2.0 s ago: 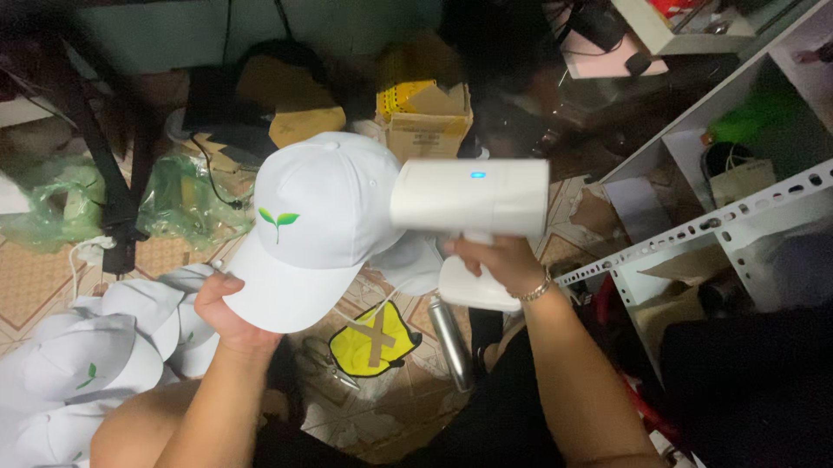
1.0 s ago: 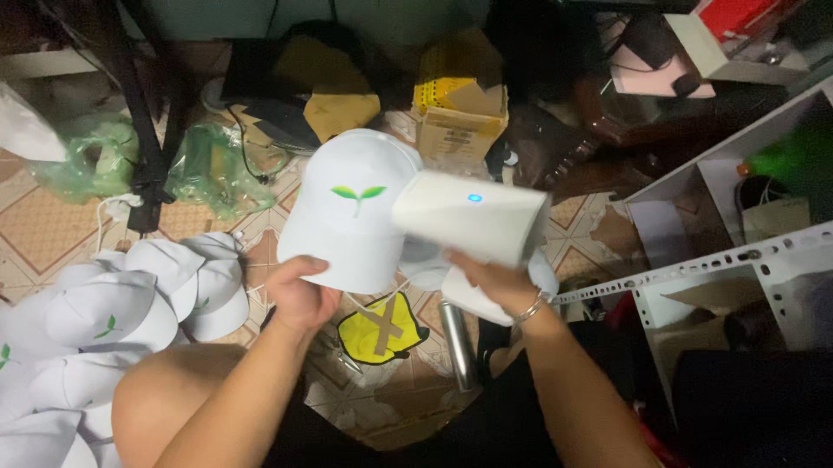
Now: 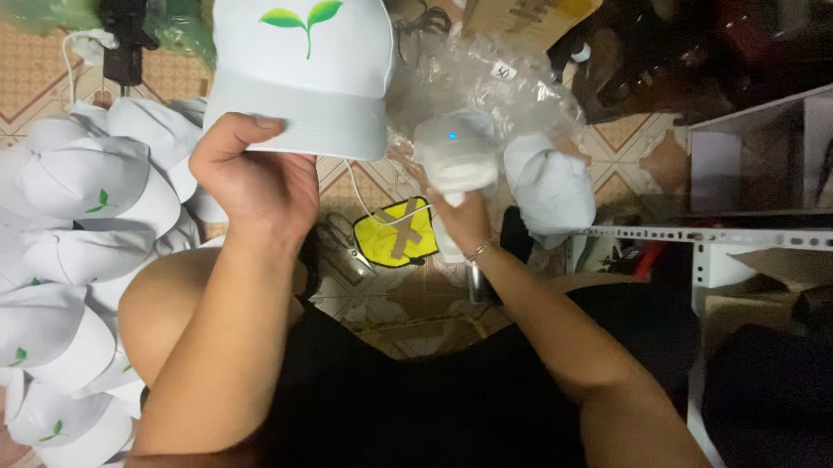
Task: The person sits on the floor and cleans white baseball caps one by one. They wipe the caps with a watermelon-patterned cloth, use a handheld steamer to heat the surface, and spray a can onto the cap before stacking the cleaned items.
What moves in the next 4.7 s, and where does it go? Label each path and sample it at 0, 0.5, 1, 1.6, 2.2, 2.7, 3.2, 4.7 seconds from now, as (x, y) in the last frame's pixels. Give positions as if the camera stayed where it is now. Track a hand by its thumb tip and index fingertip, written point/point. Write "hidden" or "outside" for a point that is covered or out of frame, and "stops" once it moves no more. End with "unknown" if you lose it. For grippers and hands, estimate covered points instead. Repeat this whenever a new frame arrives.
white cap with sprout logo: (302, 65) (320, 93) (352, 107) (394, 59) (394, 29) (419, 49) (454, 69) (459, 71)
white handheld steamer: (458, 169) (383, 226) (394, 242) stops
silver spray can: (478, 282) (478, 282) (464, 219) (522, 171) (713, 241) (638, 165) (610, 120) (553, 114)
left hand: (259, 124)/(265, 76) (314, 128)/(302, 94) (314, 122)/(323, 98) (318, 45)/(364, 21) (335, 109)/(365, 20) (336, 105)/(381, 22) (367, 114)/(417, 48) (438, 167)/(446, 158)
right hand: (428, 191)/(441, 179) (383, 250)/(389, 220) (448, 226)/(466, 222) (550, 148)/(549, 130) (625, 172)/(716, 87) (561, 112)/(645, 51) (544, 129)/(586, 82) (514, 140)/(538, 85)

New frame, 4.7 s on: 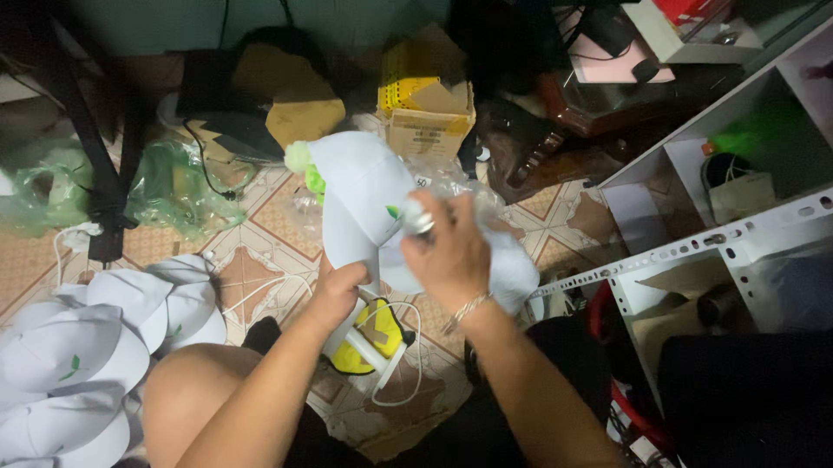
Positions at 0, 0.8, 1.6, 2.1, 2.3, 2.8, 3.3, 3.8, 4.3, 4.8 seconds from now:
white cap with sprout logo: (362, 198) (344, 202) (318, 234) (352, 261) (427, 376) outside (426, 449) (530, 299) (499, 268) (327, 208)
silver spray can: (419, 218) (417, 241) (438, 352) (440, 369) stops
watermelon plush toy: (299, 157) (281, 173) (301, 242) (320, 306) (329, 338) outside outside (311, 337) (327, 252) (241, 192)
brown and green cloth bundle: (315, 182) (286, 188) (287, 222) (288, 251) (373, 348) (363, 449) outside (307, 284) (294, 202) hidden
left hand: (362, 271)/(369, 262) (343, 260)/(345, 266) (284, 253)/(306, 224) (353, 285)/(364, 260) outside/(361, 404) outside outside (225, 370)/(249, 367) (309, 222)/(277, 212) (305, 212)/(309, 201)
right hand: (411, 239)/(413, 199) (410, 259)/(409, 215) (414, 330)/(435, 294) (380, 331)/(394, 296) (471, 375)/(478, 343) (435, 459)/(432, 430) (480, 449)/(487, 420) (613, 364)/(609, 337) (529, 347)/(542, 315) (398, 265)/(392, 262)

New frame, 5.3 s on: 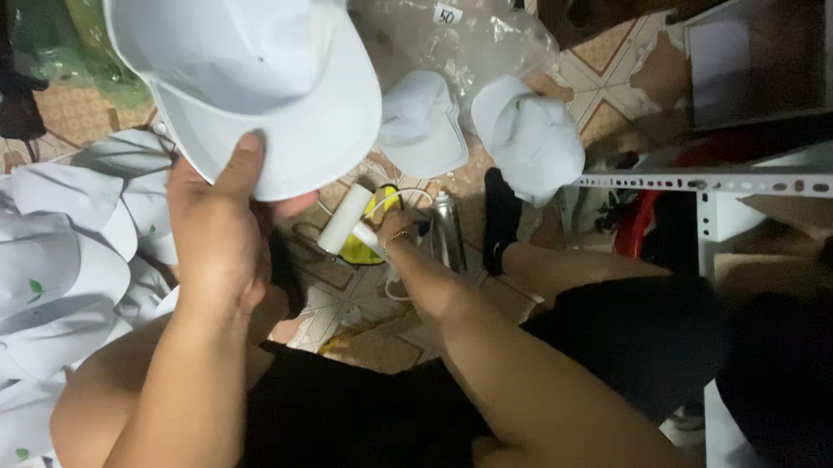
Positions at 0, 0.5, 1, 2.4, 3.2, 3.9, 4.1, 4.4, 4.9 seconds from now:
white cap with sprout logo: (254, 78) (319, 63) (477, 336) (431, 423) (433, 424) (430, 432) (429, 435) (434, 451) (442, 452)
brown cardboard strip: (420, 200) (456, 182) outside (413, 460) (424, 460) outside outside outside outside
left hand: (252, 134)/(253, 112) (309, 142)/(306, 114) (423, 455)/(419, 407) outside outside outside outside outside outside/(310, 460)
right hand: (365, 223)/(389, 219) (442, 177)/(444, 173) outside (425, 403)/(413, 382) (440, 398)/(423, 380) (446, 435)/(429, 416) (441, 439)/(429, 426) (438, 456)/(418, 443) (489, 441)/(564, 413)

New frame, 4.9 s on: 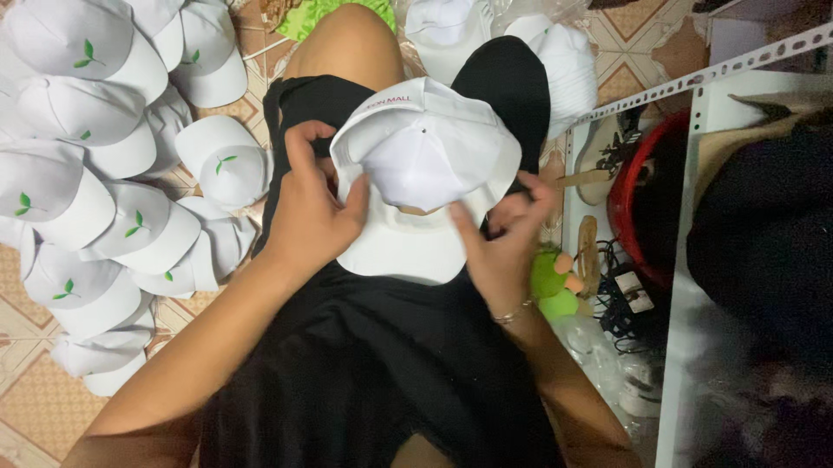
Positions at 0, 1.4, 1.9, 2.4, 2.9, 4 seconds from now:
white cap with sprout logo: (423, 175) (416, 195) (423, 188) (418, 181) (414, 171) (443, 20)
left hand: (362, 180)/(322, 129) (345, 194)/(380, 176) (392, 207)/(402, 167) (460, 284)/(451, 179) (290, 194)/(347, 176) (351, 63)/(397, 11)
right hand: (460, 199)/(527, 164) (500, 177)/(471, 185) (447, 221)/(426, 202) (506, 178)/(506, 160) (562, 148)/(519, 106) outside

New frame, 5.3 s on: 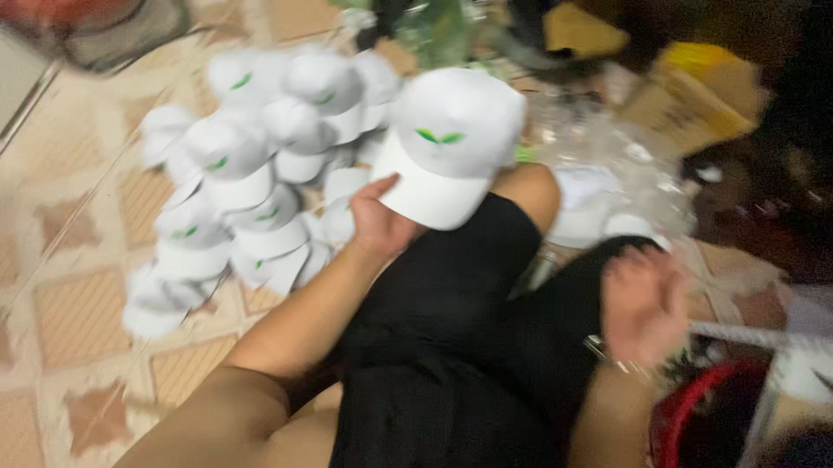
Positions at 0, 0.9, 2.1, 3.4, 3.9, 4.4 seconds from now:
white cap with sprout logo: (449, 143) (249, 134) hidden hidden hidden hidden
watermelon plush toy: (499, 92) (499, 92) (499, 92) hidden (496, 90) (597, 147)
white baseball cap: (582, 202) (582, 202) (554, 208) (550, 98) (481, 76) (521, 91)
left hand: (392, 178)/(415, 155) (261, 165)/(259, 150) (250, 175)/(242, 176) (508, 125)/(501, 133) (459, 89)/(448, 91) (489, 76)/(485, 68)
right hand: (691, 276)/(665, 259) (662, 323)/(669, 311) (563, 240)/(569, 239) (557, 182)/(540, 184) (471, 121)/(480, 110) (598, 166)/(622, 174)

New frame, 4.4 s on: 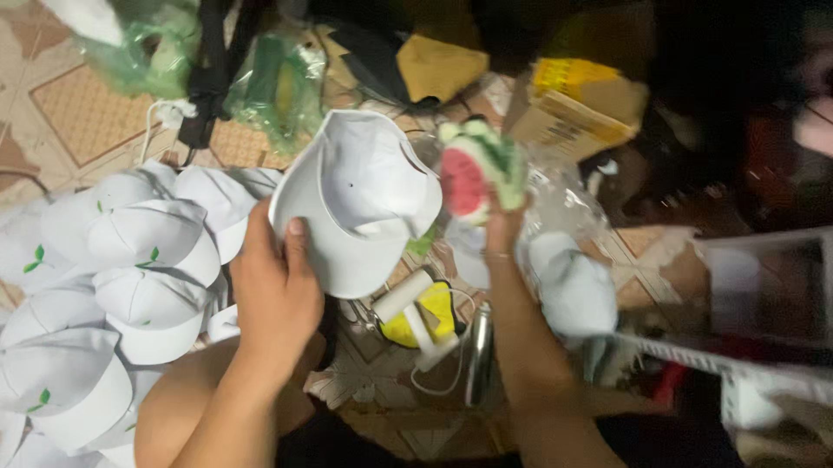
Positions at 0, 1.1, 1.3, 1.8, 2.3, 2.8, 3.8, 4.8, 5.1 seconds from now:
watermelon plush toy: (482, 169) outside outside outside (480, 453) (390, 286) (256, 155) hidden hidden
brown and green cloth bundle: (423, 241) (423, 241) (423, 241) (423, 241) (423, 241) (397, 224) (374, 210) outside outside
white baseball cap: (354, 202) outside outside outside (422, 466) (333, 286) (249, 204) outside outside
left hand: (296, 219)/(290, 200) outside outside outside outside/(378, 461) (255, 374)/(238, 334) (234, 226)/(207, 214) outside outside
right hand: (491, 186)/(518, 182) outside outside outside/(446, 423) outside (575, 409)/(593, 372) (396, 208)/(408, 199) outside outside

